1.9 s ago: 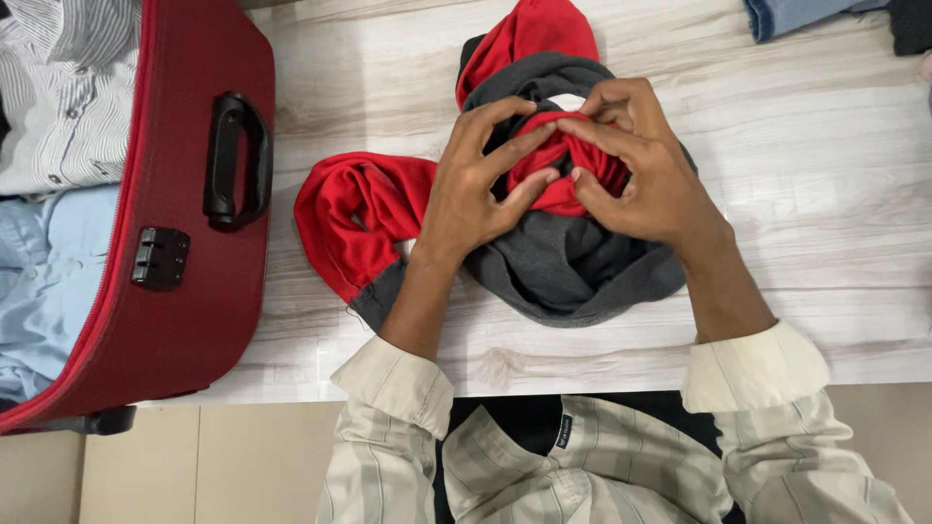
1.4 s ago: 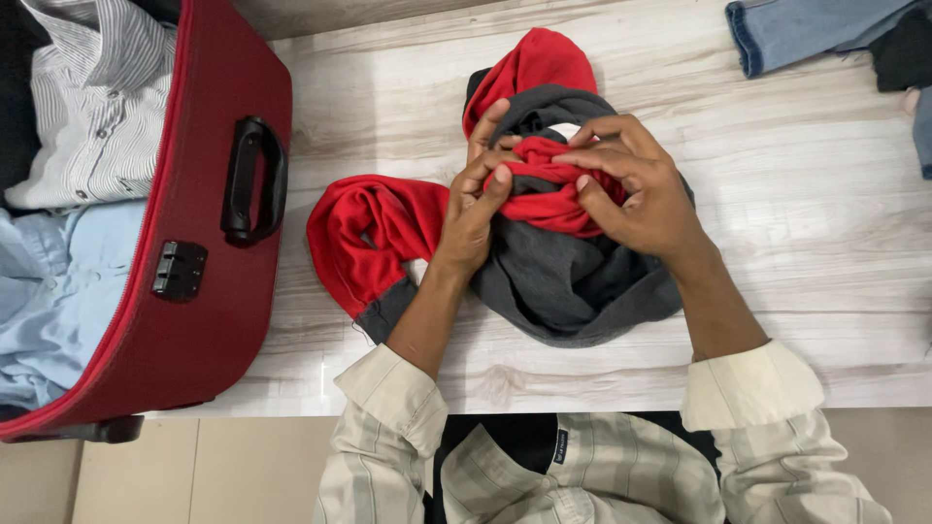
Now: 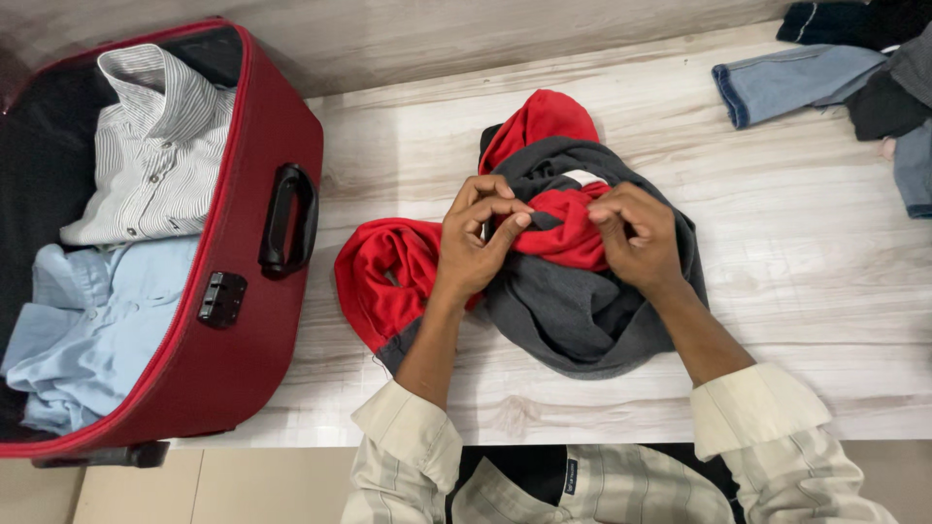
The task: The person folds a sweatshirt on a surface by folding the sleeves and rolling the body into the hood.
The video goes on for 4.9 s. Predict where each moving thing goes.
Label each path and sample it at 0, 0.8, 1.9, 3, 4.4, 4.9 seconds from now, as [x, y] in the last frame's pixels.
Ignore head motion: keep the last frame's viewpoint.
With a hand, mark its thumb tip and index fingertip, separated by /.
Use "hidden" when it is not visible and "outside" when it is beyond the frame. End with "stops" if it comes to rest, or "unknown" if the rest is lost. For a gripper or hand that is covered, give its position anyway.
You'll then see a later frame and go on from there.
red, grey and white hooded sweatshirt: [565, 255] [561, 253] [561, 256] [565, 263] [591, 247] [617, 250]
left hand: [526, 218]/[525, 211] [494, 203]/[508, 213] [565, 245]/[592, 232] [536, 248]/[552, 205] [598, 265]/[578, 186] [596, 263]/[590, 201]
right hand: [592, 210]/[594, 210] [572, 234]/[584, 224] [675, 191]/[672, 215] [587, 220]/[595, 217] unknown

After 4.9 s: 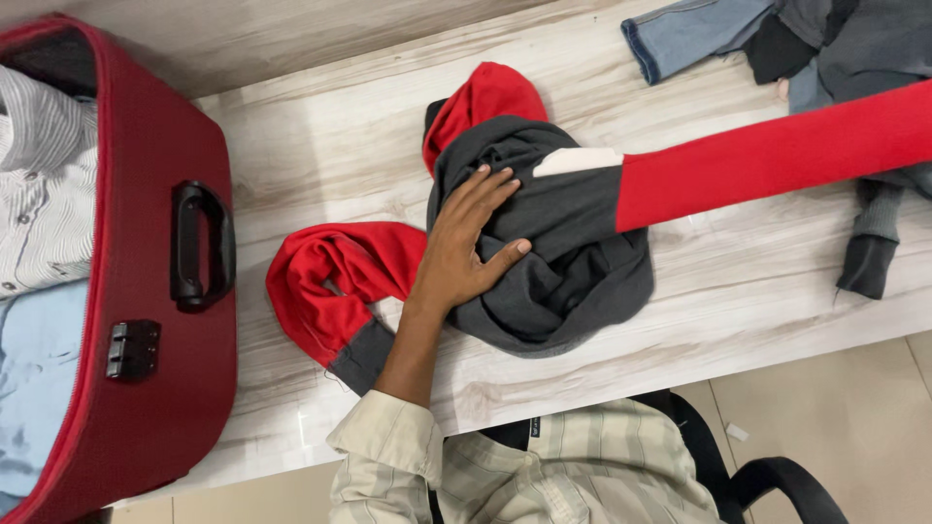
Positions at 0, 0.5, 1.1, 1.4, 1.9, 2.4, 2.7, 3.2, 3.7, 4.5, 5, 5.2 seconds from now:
red, grey and white hooded sweatshirt: [546, 230] [527, 240] [514, 236] [512, 212] [509, 200] [552, 200] [546, 212] [554, 209] [541, 221] [526, 225] [526, 228] [525, 234]
left hand: [527, 246]/[512, 183] [463, 287]/[449, 294] [392, 257]/[405, 247] [328, 179]/[352, 177] [548, 328]/[547, 290] [415, 319]/[418, 315] [394, 315]/[397, 307] [515, 307]/[491, 282] [401, 236]/[378, 241] [474, 251]/[435, 166] [480, 262]/[442, 188] [478, 216]/[448, 187]

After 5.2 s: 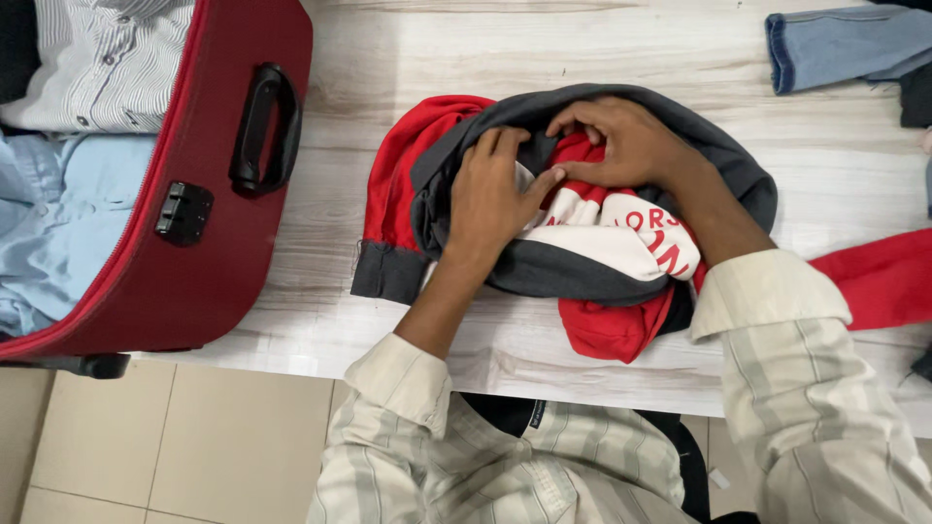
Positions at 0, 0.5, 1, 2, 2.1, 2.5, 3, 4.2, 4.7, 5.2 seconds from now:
red, grey and white hooded sweatshirt: [593, 207] [594, 211] [583, 224] [580, 226] [582, 226] [573, 208] [583, 213] [577, 214] [583, 216] [591, 218]
left hand: [549, 175]/[526, 136] [518, 121]/[517, 122] [506, 106]/[530, 99] [432, 117]/[396, 126] [454, 139]/[414, 151] [412, 74]/[438, 83] [534, 156]/[537, 146] [530, 155]/[529, 132] [520, 130]/[520, 127] [481, 119]/[487, 108]
right hand: [566, 171]/[556, 133] [557, 166]/[558, 135] [620, 107]/[611, 108] [585, 111]/[577, 105] [585, 112]/[574, 108] [619, 89]/[595, 96] [588, 116]/[593, 110] [556, 145]/[560, 127] [598, 130]/[596, 128] [652, 100]/[638, 101]

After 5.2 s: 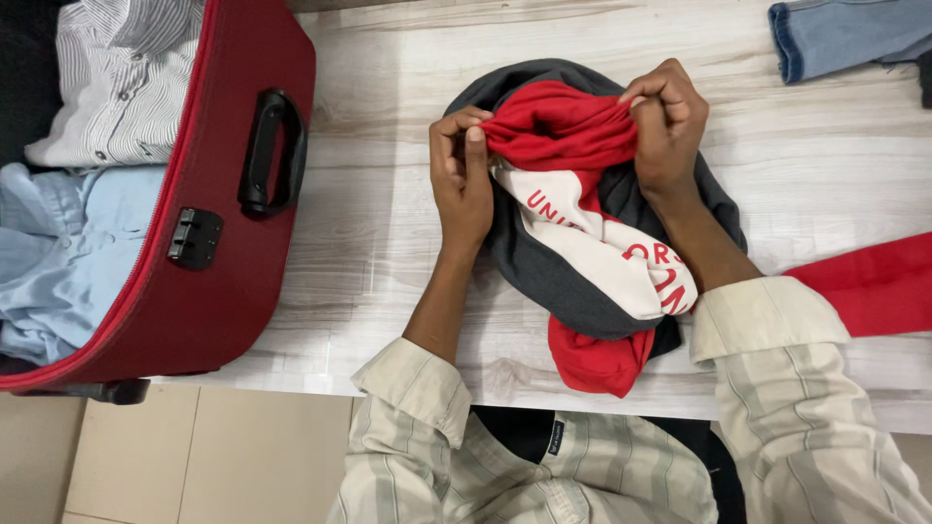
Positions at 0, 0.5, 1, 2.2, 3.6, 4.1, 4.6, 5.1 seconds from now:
left hand: [474, 129]/[479, 119] [528, 147]/[524, 149] [528, 179]/[526, 125] [523, 147]/[524, 141] [522, 164]/[526, 146] [520, 150]/[515, 147] [494, 146]/[496, 134] [536, 154]/[512, 179]
right hand: [641, 102]/[627, 105] [573, 152]/[566, 157] [550, 162]/[550, 129] [568, 140]/[566, 136] [545, 164]/[553, 140] [564, 149]/[567, 144] [585, 130]/[595, 150] [561, 154]/[549, 132]

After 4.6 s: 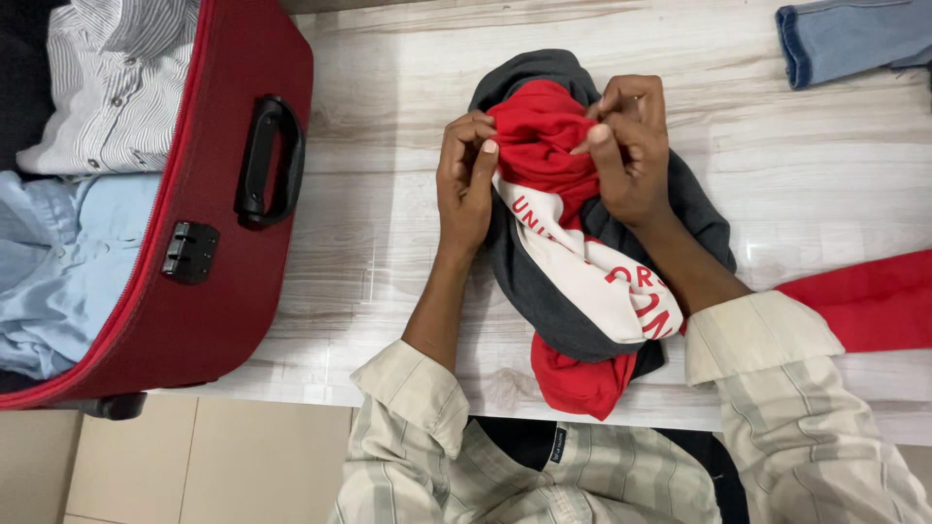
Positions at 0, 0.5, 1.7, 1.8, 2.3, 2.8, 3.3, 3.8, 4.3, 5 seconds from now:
red, grey and white hooded sweatshirt: [590, 230] [589, 234] [585, 235] [586, 236] [588, 235] [582, 245] stops
left hand: [492, 143]/[494, 131] [535, 152]/[510, 178] [476, 143]/[487, 136] [473, 140]/[485, 133] [500, 159]/[514, 149] [533, 169]/[513, 177] [525, 167]/[524, 155] [481, 145]/[500, 136] [481, 142]/[488, 122] [529, 148]/[515, 160]
right hand: [585, 127]/[595, 147] [560, 151]/[548, 129] [563, 153]/[554, 115] [566, 153]/[551, 119] [541, 159]/[544, 140] [613, 136]/[607, 144] [562, 151]/[550, 140] [545, 157]/[540, 137] [571, 134]/[564, 129] [549, 158]/[544, 135]

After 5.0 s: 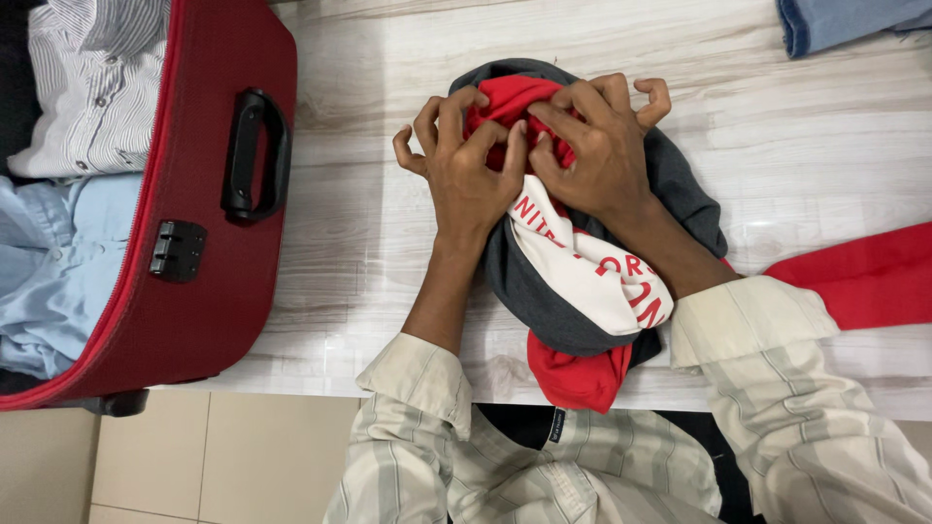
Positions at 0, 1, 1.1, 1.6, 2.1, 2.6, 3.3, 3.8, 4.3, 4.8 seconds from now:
left hand: [522, 130]/[508, 143] [507, 132]/[508, 130] [512, 130]/[513, 129] [488, 129]/[499, 125] [549, 166]/[499, 90] [541, 178]/[490, 94] [543, 161]/[541, 127] [516, 142]/[509, 129] [489, 144]/[485, 145] [492, 158]/[509, 108]
right hand: [543, 139]/[537, 116] [543, 129]/[542, 126] [549, 122]/[547, 120] [543, 126]/[543, 116] [558, 119]/[562, 116] [660, 49]/[644, 50] [547, 130]/[551, 114] [565, 110]/[565, 98] [561, 108]/[568, 111] [541, 133]/[539, 116]

